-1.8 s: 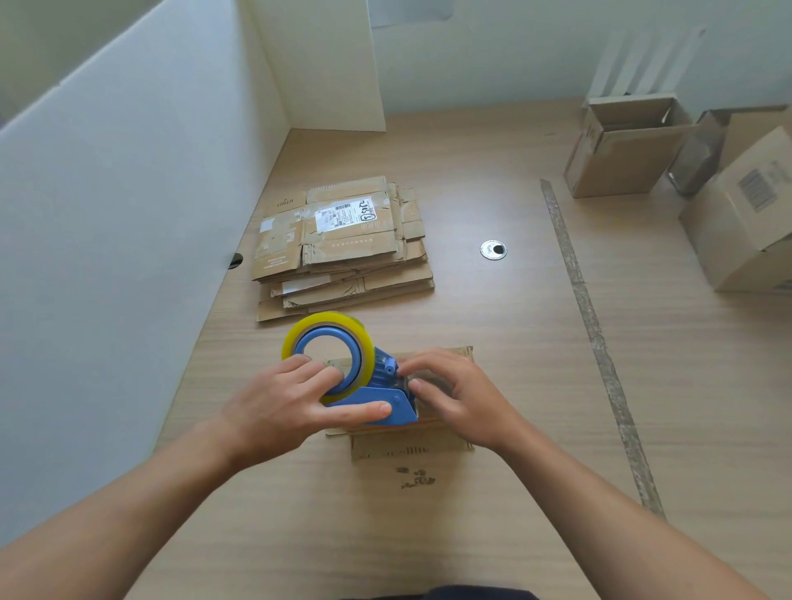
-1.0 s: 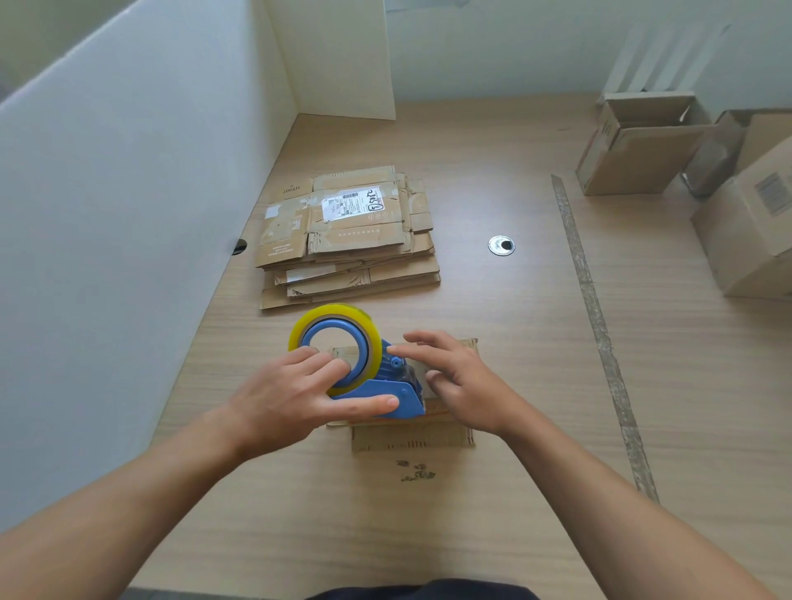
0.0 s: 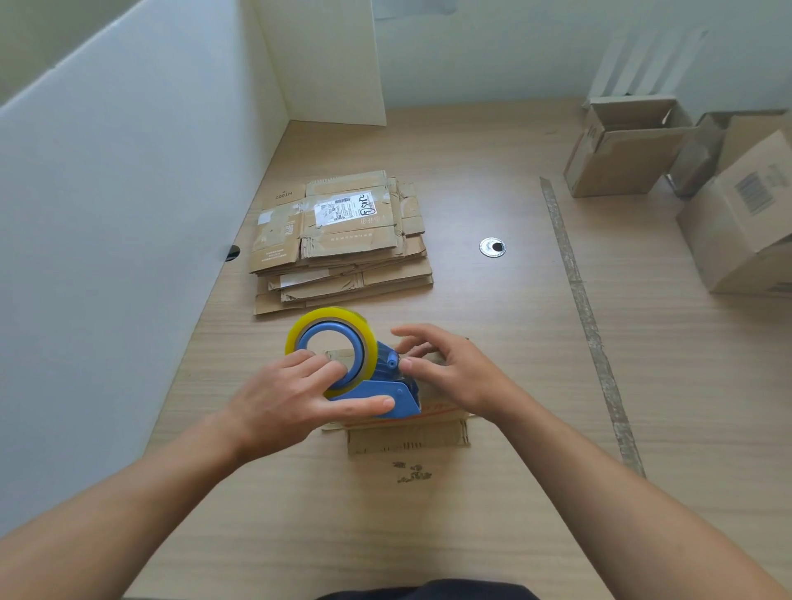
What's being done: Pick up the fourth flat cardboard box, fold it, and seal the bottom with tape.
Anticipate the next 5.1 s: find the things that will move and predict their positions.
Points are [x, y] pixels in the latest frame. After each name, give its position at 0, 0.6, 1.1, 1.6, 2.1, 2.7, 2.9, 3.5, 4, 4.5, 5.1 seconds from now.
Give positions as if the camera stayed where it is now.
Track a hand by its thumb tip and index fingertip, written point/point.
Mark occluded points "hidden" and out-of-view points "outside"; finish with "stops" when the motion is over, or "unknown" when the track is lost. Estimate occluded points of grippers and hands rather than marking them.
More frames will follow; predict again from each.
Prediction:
blue tape dispenser with yellow roll: [355, 369] [352, 367] [354, 375] [365, 378] [362, 375] [360, 377] [354, 370] [344, 367] [360, 366] [371, 363] [374, 360]
left hand: [325, 381]/[389, 391] [325, 382]/[389, 389] [328, 387]/[386, 400] [326, 377]/[391, 404] [333, 386]/[394, 399] [332, 395]/[394, 397] [327, 389]/[390, 384] [323, 397]/[382, 376] [348, 390]/[380, 343] [359, 379]/[403, 337] [361, 380]/[409, 336]
right hand: [400, 357]/[389, 333] [396, 354]/[398, 361] [399, 368]/[404, 376] [411, 362]/[415, 380] [402, 373]/[411, 369] [414, 375]/[416, 374] [421, 367]/[410, 365] [407, 359]/[407, 356] [440, 344]/[437, 350] [511, 363]/[510, 370] [498, 363]/[507, 364]

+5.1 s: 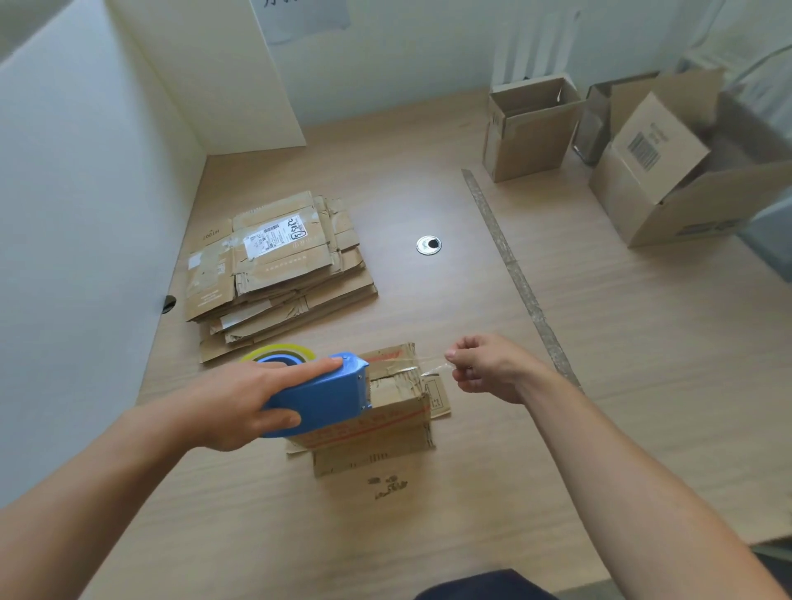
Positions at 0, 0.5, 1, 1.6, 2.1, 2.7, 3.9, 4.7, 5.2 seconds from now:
blue tape dispenser with yellow roll: [313, 387] [314, 388] [315, 389] [304, 387] [293, 390] [238, 417] [210, 435] stops
small cardboard box with red print: [376, 412] [376, 412] [371, 410] [367, 410] [363, 411] [357, 411] [342, 414] [352, 409] [342, 408]
left hand: [307, 409]/[341, 356] [307, 409]/[340, 355] [305, 403]/[347, 346] [293, 390]/[336, 340] [285, 394]/[331, 344] [235, 416]/[284, 366] [206, 434]/[258, 394] stops
right hand: [445, 359]/[452, 358] [420, 369]/[426, 369] [398, 358]/[420, 365] [398, 359]/[386, 346] [388, 364]/[383, 353] [388, 369]/[381, 352] [348, 374]/[355, 339] [386, 361]/[387, 337] [325, 378]/[366, 316]

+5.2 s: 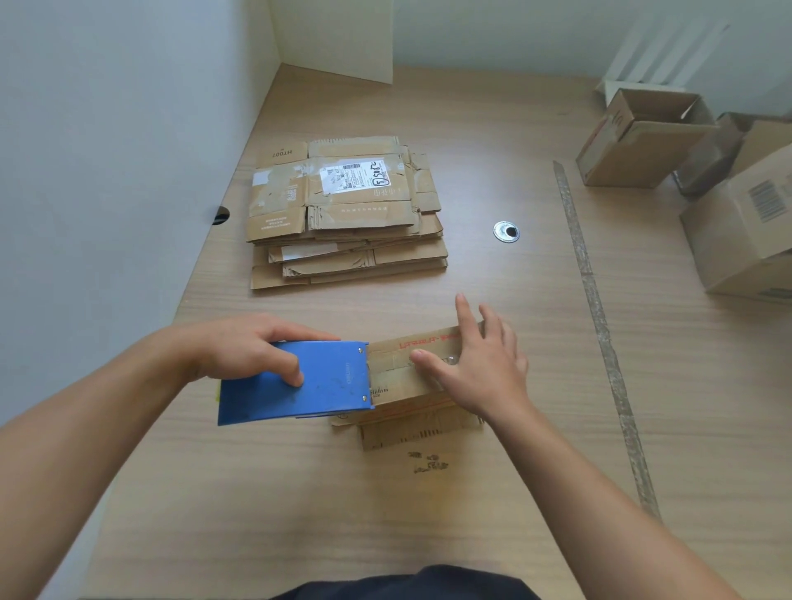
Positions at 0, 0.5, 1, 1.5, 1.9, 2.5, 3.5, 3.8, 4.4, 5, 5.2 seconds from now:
blue tape dispenser with yellow roll: [303, 381] [305, 379] [302, 384] [246, 398] [246, 403] [231, 403] [268, 404] [283, 412] [242, 422] [271, 409] [292, 411]
small cardboard box with red print: [418, 381] [416, 380] [419, 380] [406, 380] [393, 380] [385, 376] [393, 378] [397, 383] [401, 369] [421, 352] [425, 347]
left hand: [300, 380]/[347, 349] [303, 377]/[350, 347] [297, 383]/[345, 347] [240, 400]/[291, 363] [244, 403]/[289, 367] [224, 405]/[274, 371] [294, 376]/[305, 361] [303, 382]/[303, 374] [255, 407]/[255, 364] [277, 398]/[260, 356] [294, 419]/[283, 353]
right hand: [414, 348]/[462, 293] [386, 358]/[418, 308] [382, 354]/[412, 333] [374, 351]/[412, 333] [344, 362]/[390, 335] [340, 361]/[392, 342] [342, 366]/[395, 341] [344, 367]/[397, 340] [338, 400]/[369, 358] [384, 397]/[405, 376] [417, 400]/[421, 382]

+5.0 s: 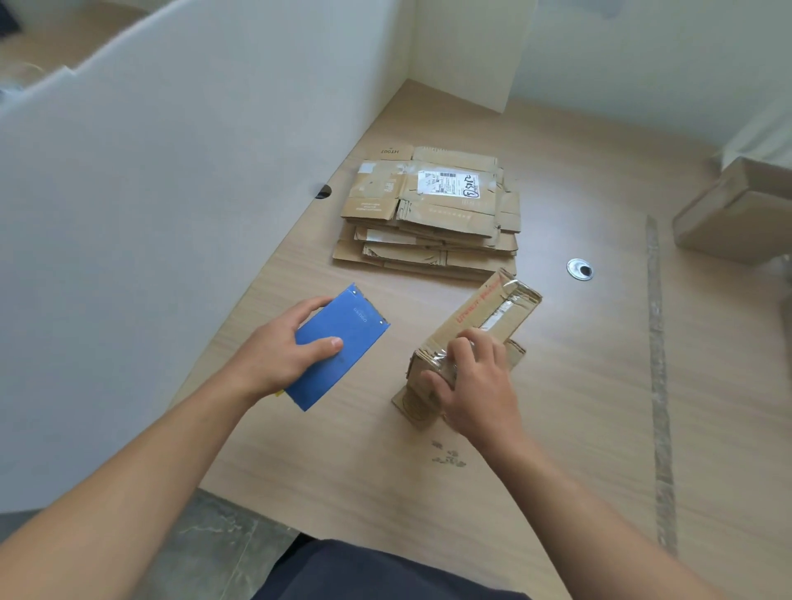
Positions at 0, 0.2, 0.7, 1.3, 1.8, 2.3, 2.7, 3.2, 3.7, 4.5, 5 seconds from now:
blue tape dispenser with yellow roll: [334, 345] [352, 351] [377, 346] [385, 350] [362, 399] [363, 386] [401, 383] [402, 380] [406, 376] [403, 374] [361, 366]
small cardboard box with red print: [473, 343] [477, 339] [470, 345] [468, 343] [468, 343] [468, 343] [468, 343] [468, 343] [502, 341] [494, 337] [499, 335]
left hand: [341, 339]/[339, 298] [353, 357]/[358, 302] [372, 383]/[399, 341] [372, 391]/[412, 353] [360, 400]/[395, 358] [376, 382]/[403, 364] [413, 382]/[437, 364] [418, 382]/[441, 363] [420, 377]/[449, 359] [420, 376]/[443, 356] [371, 368]/[403, 352]
right hand: [426, 375]/[451, 362] [456, 388]/[465, 371] [470, 377]/[467, 342] [448, 354]/[448, 358] [520, 369]/[532, 391] [502, 376]/[518, 402] [505, 387]/[498, 406] [498, 409]/[508, 417] [496, 396]/[495, 384] [475, 389]/[466, 350] [486, 378]/[482, 345]

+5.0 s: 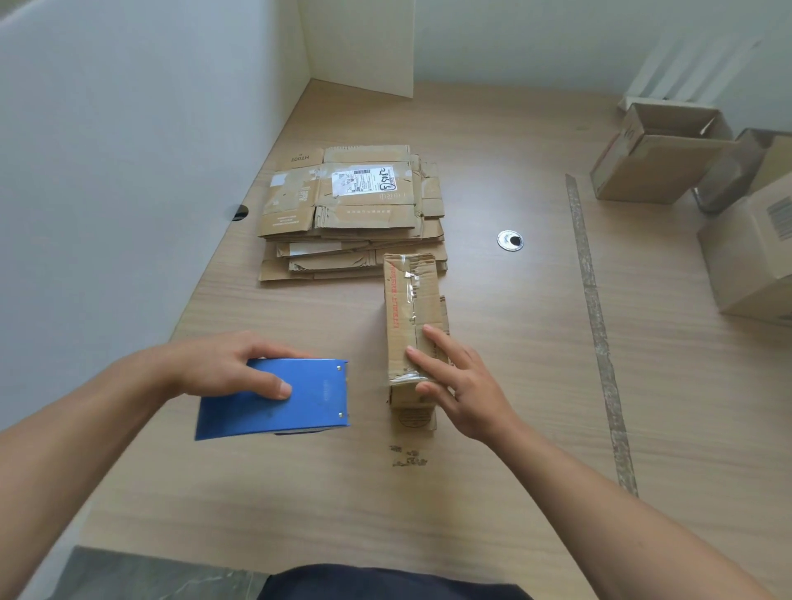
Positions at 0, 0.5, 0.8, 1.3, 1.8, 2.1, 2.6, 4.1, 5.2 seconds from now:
blue tape dispenser with yellow roll: [278, 397] [322, 390] [335, 391] [347, 410] [305, 424] [299, 403] [334, 315] [313, 307] [294, 315]
small cardboard box with red print: [415, 333] [411, 330] [413, 331] [403, 335] [401, 346] [397, 346] [394, 341] [383, 366] [395, 351]
left hand: [291, 397]/[322, 372] [343, 382]/[360, 364] [357, 381]/[369, 362] [364, 382]/[362, 374] [315, 402]/[322, 376] [304, 382]/[310, 345] [338, 304]/[347, 257] [338, 330]/[357, 281] [305, 330]/[316, 279]
right hand: [419, 377]/[413, 342] [412, 383]/[406, 348] [393, 400]/[402, 350] [392, 398]/[400, 354] [402, 389]/[397, 361] [423, 366]/[430, 336] [430, 369]/[421, 361] [395, 359]/[420, 357] [394, 357]/[411, 350]

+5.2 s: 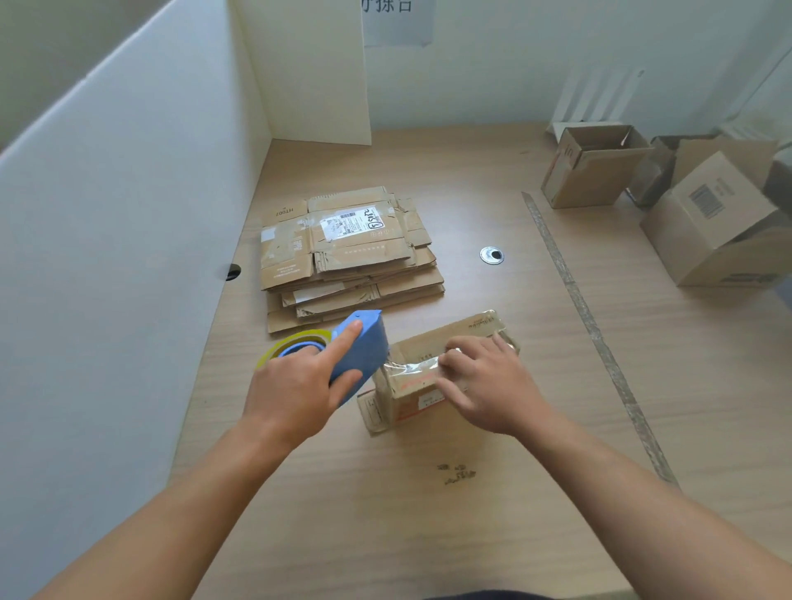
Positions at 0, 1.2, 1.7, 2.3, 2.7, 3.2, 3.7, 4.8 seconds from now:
blue tape dispenser with yellow roll: [340, 353] [344, 365] [345, 366] [359, 378] [365, 378] [378, 385] [357, 404] [341, 399]
small cardboard box with red print: [439, 367] [423, 364] [422, 362] [435, 359] stops
left hand: [354, 365]/[355, 315] [340, 361]/[333, 310] [343, 360]/[334, 308] [354, 392]/[362, 327] [368, 413]/[385, 369] [377, 427]/[400, 385] [365, 404]/[396, 366] [365, 390]/[382, 378]
right hand: [438, 374]/[446, 366] [426, 404]/[426, 387] [431, 396]/[429, 379] [446, 397]/[455, 354] [438, 375]/[433, 333] [440, 377]/[435, 379] [502, 386]/[500, 405] [457, 393]/[460, 414]

